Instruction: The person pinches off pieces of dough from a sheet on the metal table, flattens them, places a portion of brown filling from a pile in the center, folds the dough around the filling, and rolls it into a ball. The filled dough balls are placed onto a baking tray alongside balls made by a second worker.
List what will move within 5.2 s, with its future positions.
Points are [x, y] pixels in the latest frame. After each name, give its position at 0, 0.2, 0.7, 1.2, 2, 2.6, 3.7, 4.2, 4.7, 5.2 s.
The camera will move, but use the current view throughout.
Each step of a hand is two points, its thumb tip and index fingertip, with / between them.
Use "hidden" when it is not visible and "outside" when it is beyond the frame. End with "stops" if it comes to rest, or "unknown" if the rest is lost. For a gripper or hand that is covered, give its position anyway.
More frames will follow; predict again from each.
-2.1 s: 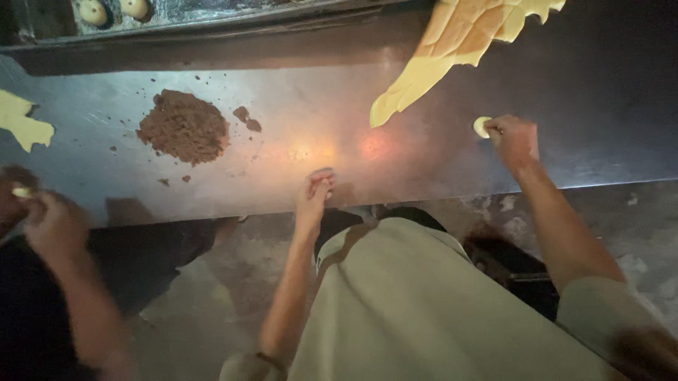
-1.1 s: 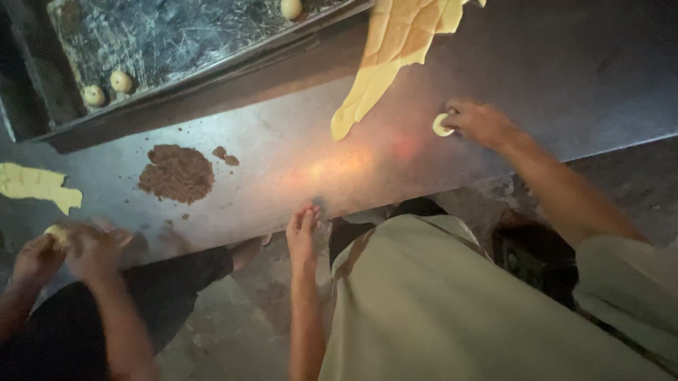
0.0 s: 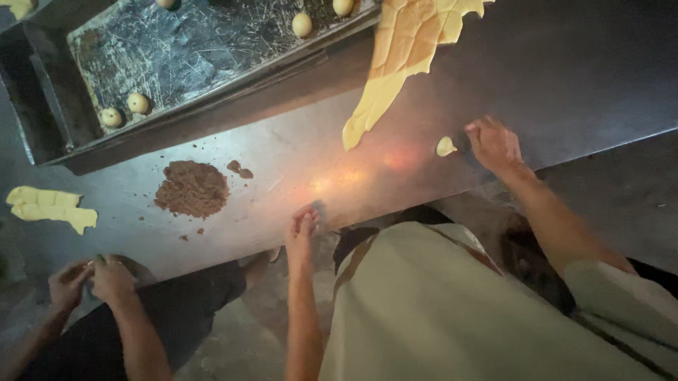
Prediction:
yellow dough ball: [446, 147] [442, 144] [433, 138] hidden hidden [409, 125] [264, 45] stops
yellow dough ball: hidden hidden hidden hidden hidden hidden hidden hidden [448, 63] [377, 176]
left hand: [307, 216]/[309, 210] [316, 223]/[317, 217] [320, 218]/[321, 211] [306, 218]/[308, 212] [331, 202]/[333, 197] [336, 195]/[338, 189] [305, 187]/[308, 181] [360, 130]/[342, 116] [345, 190]/[346, 182] [356, 162]/[381, 163]
right hand: [462, 127]/[466, 125] [421, 149]/[418, 144] [446, 147]/[436, 140] [425, 167]/[418, 143] [428, 136]/[434, 130] [397, 132]/[390, 117] [430, 130]/[439, 123] [435, 88]/[444, 76] [443, 61]/[446, 57] [384, 193]/[372, 168]

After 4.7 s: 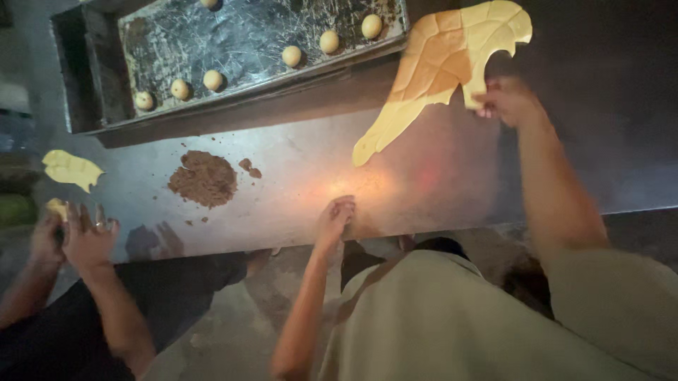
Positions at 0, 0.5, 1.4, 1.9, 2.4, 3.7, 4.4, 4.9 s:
yellow dough ball: [475, 97] [384, 198] [303, 237] [307, 240] [289, 235] [358, 168] [379, 158] [418, 190]
lump of brown filling: hidden [236, 175] [236, 175] [236, 175] [234, 176] [346, 172] [362, 173] [417, 191]
left hand: [350, 206]/[353, 198] [367, 181]/[392, 185] [291, 234]/[304, 226] [295, 234]/[306, 228] [275, 224]/[288, 227] [352, 160]/[363, 154] [376, 174]/[376, 151] [414, 185]/[421, 172]
right hand: [470, 94]/[474, 91] [387, 217]/[380, 190] [261, 166]/[257, 159] [277, 156]/[275, 154] [275, 165]/[270, 158] [374, 167]/[372, 152] [382, 169]/[378, 146] [431, 196]/[426, 181]

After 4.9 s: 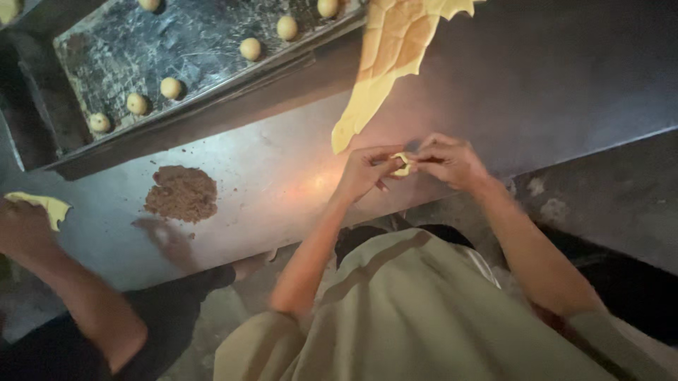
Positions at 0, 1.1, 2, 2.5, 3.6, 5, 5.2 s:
yellow dough ball: [400, 164] [403, 158] [439, 138] [433, 138] hidden [439, 131] [430, 123]
left hand: [396, 159]/[400, 145] [398, 163]/[401, 152] [334, 202]/[336, 191] [333, 205]/[334, 196] [303, 211]/[304, 202] [310, 206]/[311, 197] [303, 217]/[304, 208]
right hand: [414, 168]/[408, 154] [413, 163]/[403, 154] [444, 140]/[441, 135] [441, 141]/[434, 136] [431, 148]/[432, 139] [421, 130]/[422, 118] [421, 120]/[426, 115]

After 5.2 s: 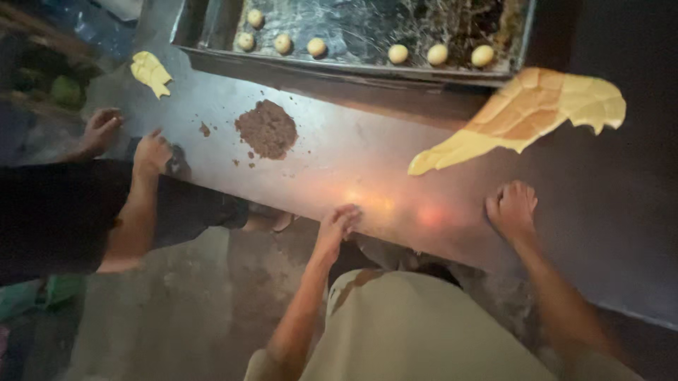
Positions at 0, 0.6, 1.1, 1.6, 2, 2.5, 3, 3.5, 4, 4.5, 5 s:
yellow dough ball: [503, 207] [494, 173] [487, 21] stops
yellow dough ball: hidden hidden hidden hidden [606, 168] [431, 207] [301, 218] [297, 220] [284, 214] [292, 169] [348, 170]
lump of brown filling: hidden hidden hidden hidden hidden hidden hidden hidden [303, 124] [296, 170] [367, 188]
left hand: [348, 214]/[353, 207] [326, 208]/[329, 204] [301, 213]/[304, 208] [326, 211]/[328, 206] [356, 228]/[360, 223] [423, 193]/[442, 204] [299, 214]/[304, 205] [297, 214]/[305, 210] [278, 195]/[290, 210] [291, 172]/[300, 165] [344, 176]/[347, 159]
right hand: [497, 199]/[504, 198] [488, 174]/[499, 157] [514, 46]/[538, 28] [614, 119]/[628, 124] [591, 172]/[607, 164] [431, 211]/[434, 201] [292, 125]/[295, 117] [289, 119]/[288, 110] [303, 130]/[302, 118] [299, 168]/[294, 160] [354, 171]/[353, 162]

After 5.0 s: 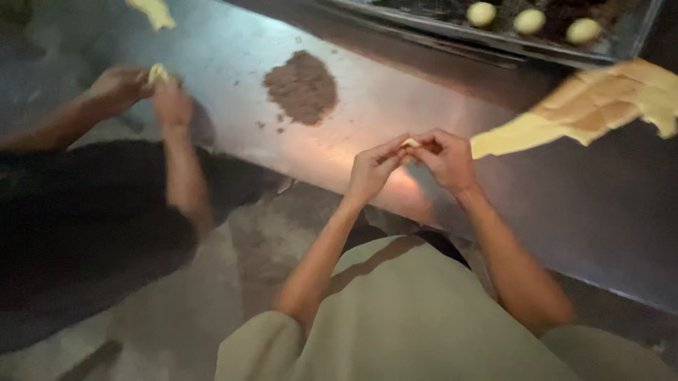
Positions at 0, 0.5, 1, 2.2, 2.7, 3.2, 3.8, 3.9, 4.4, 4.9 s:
yellow dough ball: [410, 148] [487, 193] [486, 189] [553, 209] [552, 209] outside stops
lump of brown filling: [414, 166] [485, 192] hidden hidden hidden hidden hidden hidden hidden hidden
left hand: [402, 154]/[406, 135] [480, 196]/[485, 192] [471, 190]/[484, 177] [422, 184]/[425, 178] [410, 184]/[413, 179] [393, 177]/[397, 172] [394, 173]/[397, 167] [400, 171]/[404, 163] [417, 176]/[419, 168] [412, 176]/[414, 171]
right hand: [413, 149]/[413, 139] [487, 189]/[488, 179] [493, 190]/[494, 182] [542, 224]/[536, 210] [544, 218]/[538, 208] [570, 219]/[585, 208] [533, 217]/[537, 205] [527, 217]/[533, 206] [532, 206]/[539, 197] [539, 186]/[539, 185]

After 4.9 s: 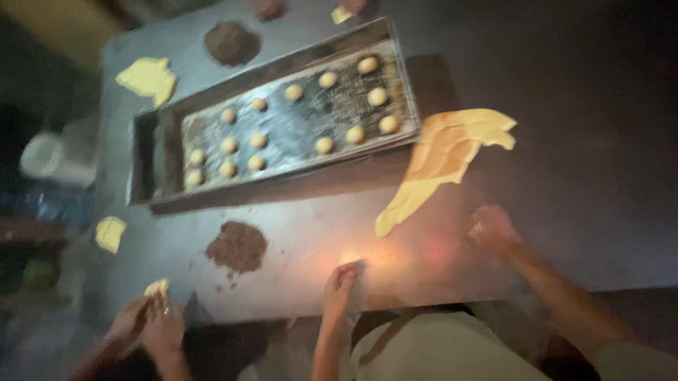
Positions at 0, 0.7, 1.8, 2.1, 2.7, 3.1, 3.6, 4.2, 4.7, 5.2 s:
small yellow dough piece: hidden hidden hidden [499, 139] [499, 139] [489, 143] [454, 253] [319, 318] [313, 331] [327, 302]
left hand: [350, 273]/[354, 267] [329, 289]/[331, 282] [297, 299]/[300, 290] [294, 304]/[299, 297] [330, 301]/[333, 295] [333, 326]/[334, 319] [412, 260]/[434, 268] [315, 312]/[322, 303] [303, 320]/[320, 320] [329, 304]/[331, 294]
right hand: [462, 226]/[464, 225] [483, 180]/[486, 177] [376, 57]/[387, 61] [421, 133]/[425, 121] [502, 140]/[511, 141] [486, 137]/[510, 130] [451, 260]/[454, 243] [303, 252]/[302, 243] [273, 263]/[266, 251] [333, 267]/[319, 261]

